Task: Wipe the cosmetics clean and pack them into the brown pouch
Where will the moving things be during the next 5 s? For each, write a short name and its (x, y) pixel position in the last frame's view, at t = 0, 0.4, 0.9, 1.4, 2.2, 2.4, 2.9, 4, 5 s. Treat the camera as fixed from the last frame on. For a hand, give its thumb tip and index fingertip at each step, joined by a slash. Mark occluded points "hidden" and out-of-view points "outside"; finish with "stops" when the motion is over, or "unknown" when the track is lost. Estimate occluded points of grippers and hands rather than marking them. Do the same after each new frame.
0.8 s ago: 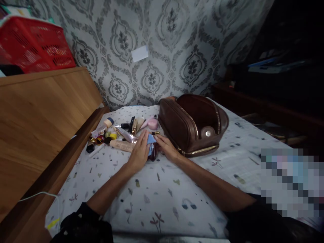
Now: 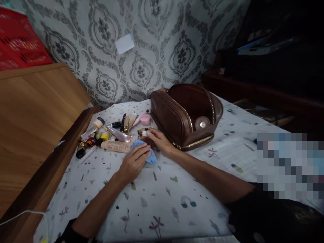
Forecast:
blue cleaning cloth: (145, 151) (135, 150) (133, 149) (128, 156) (125, 151) (127, 157) (134, 154) (128, 161) (140, 165)
dark red bottle with white cap: (146, 142) (146, 147) (142, 153) (140, 158) (138, 156) (138, 156) (140, 154) (137, 156) (144, 155)
left hand: (146, 159)/(154, 152) (135, 147)/(136, 139) (139, 148)/(137, 144) (128, 144)/(132, 140) (131, 145)/(127, 155) (131, 144)/(130, 150) (130, 145)/(132, 145) (125, 145)/(127, 152) (139, 150)/(139, 143)
right hand: (145, 132)/(145, 136) (144, 134)/(144, 136) (140, 147)/(140, 143) (138, 150)/(135, 148) (133, 168)/(132, 151) (133, 168)/(132, 150) (134, 163)/(133, 150) (131, 167)/(132, 155) (138, 148)/(132, 143)

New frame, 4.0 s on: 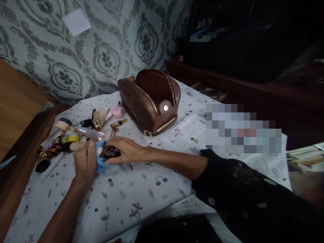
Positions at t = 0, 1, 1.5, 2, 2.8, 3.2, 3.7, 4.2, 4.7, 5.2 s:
blue cleaning cloth: (100, 159) (115, 159) (117, 158) (113, 158) (115, 155) stops
dark red bottle with white cap: (109, 152) (116, 149) (120, 147) (120, 146) (115, 141) stops
left hand: (93, 143)/(98, 149) (111, 145)/(111, 137) (117, 150)/(116, 144) (109, 145)/(112, 143) (116, 147)/(111, 134) (112, 145)/(109, 139) (115, 145)/(109, 130) (114, 144)/(111, 136) (110, 145)/(105, 131) (112, 144)/(112, 134)
right hand: (103, 165)/(104, 151) (108, 143)/(101, 140) (111, 137)/(107, 135) (109, 145)/(112, 142) (110, 138)/(110, 134) (110, 137)/(110, 133) (111, 136)/(115, 132) (115, 133)/(109, 129) (110, 139)/(106, 134) (111, 136)/(111, 134)

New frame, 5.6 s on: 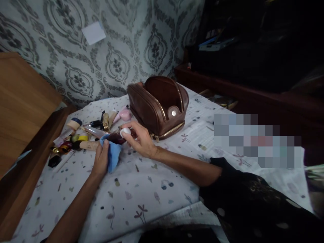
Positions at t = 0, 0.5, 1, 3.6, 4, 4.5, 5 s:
blue cleaning cloth: (113, 155) (107, 159) (123, 143) (144, 123) (141, 125) (118, 144) (118, 143)
dark red bottle with white cap: (117, 138) (116, 139) (126, 117) hidden (147, 92) stops
left hand: (106, 140)/(111, 137) (103, 135)/(113, 147) (131, 125)/(127, 115) (145, 119)/(149, 99) (141, 124)/(138, 104) (116, 127)/(116, 126) (114, 130)/(114, 128)
right hand: (123, 133)/(123, 131) (120, 136)/(120, 136) (145, 98)/(140, 95) unknown

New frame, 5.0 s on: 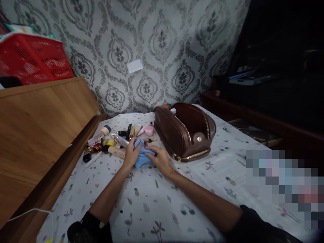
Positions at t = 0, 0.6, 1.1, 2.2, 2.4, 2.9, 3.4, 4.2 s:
blue cleaning cloth: (142, 155) (138, 145) (135, 139) (139, 155) (140, 156) (140, 158) (128, 153) (130, 153)
cream tube with white cap: (137, 130) (137, 130) (137, 132) (142, 146) (141, 145) (144, 145) (141, 149) (143, 150)
left hand: (141, 142)/(141, 141) (137, 132)/(134, 130) (135, 135)/(132, 133) (137, 148)/(139, 145) (138, 148)/(140, 146) (140, 149)/(141, 147) (124, 141)/(125, 142) (127, 143)/(128, 143)
right hand: (145, 152)/(143, 149) (148, 149)/(148, 151) (149, 149)/(148, 151) (145, 158)/(144, 149) (146, 159)/(144, 147) (145, 159)/(141, 147) (145, 157)/(144, 154) (152, 151)/(151, 151)

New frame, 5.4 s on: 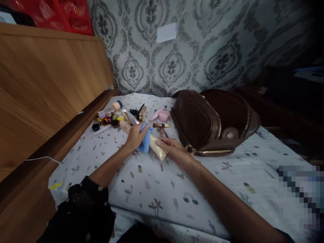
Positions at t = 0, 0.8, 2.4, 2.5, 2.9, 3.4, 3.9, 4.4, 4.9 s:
right hand: (155, 142)/(153, 144) (155, 147)/(152, 140) (153, 145)/(151, 142) (155, 143)/(151, 142) (160, 138)/(154, 145) (160, 136)/(153, 145) (159, 138)/(153, 144) (158, 137)/(153, 145) (160, 133)/(153, 139)

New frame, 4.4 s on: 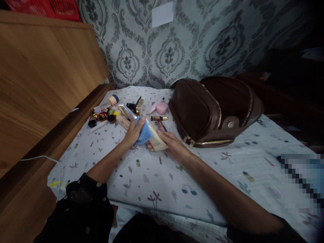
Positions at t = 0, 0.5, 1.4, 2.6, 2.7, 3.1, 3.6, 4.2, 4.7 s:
blue cleaning cloth: (144, 132) (146, 132) (149, 137) (146, 136) (146, 137) (148, 143) (151, 141) (150, 144) (148, 144)
cream tube with white cap: (156, 138) (157, 136) (152, 146) (152, 141) (152, 141) (159, 131) (162, 130) stops
left hand: (144, 116)/(145, 127) (148, 118)/(150, 121) (153, 121)/(153, 133) (157, 124)/(155, 133) (157, 124)/(155, 133) (158, 132)/(159, 131) (158, 127)/(155, 136) (158, 132)/(160, 133) (160, 132)/(161, 126)
right hand: (155, 130)/(150, 138) (157, 126)/(150, 133) (155, 132)/(155, 127) (156, 132)/(157, 126) (155, 132)/(157, 126) (161, 128)/(161, 120) (162, 125)/(163, 124) (166, 126)/(164, 115) (167, 124)/(165, 120)

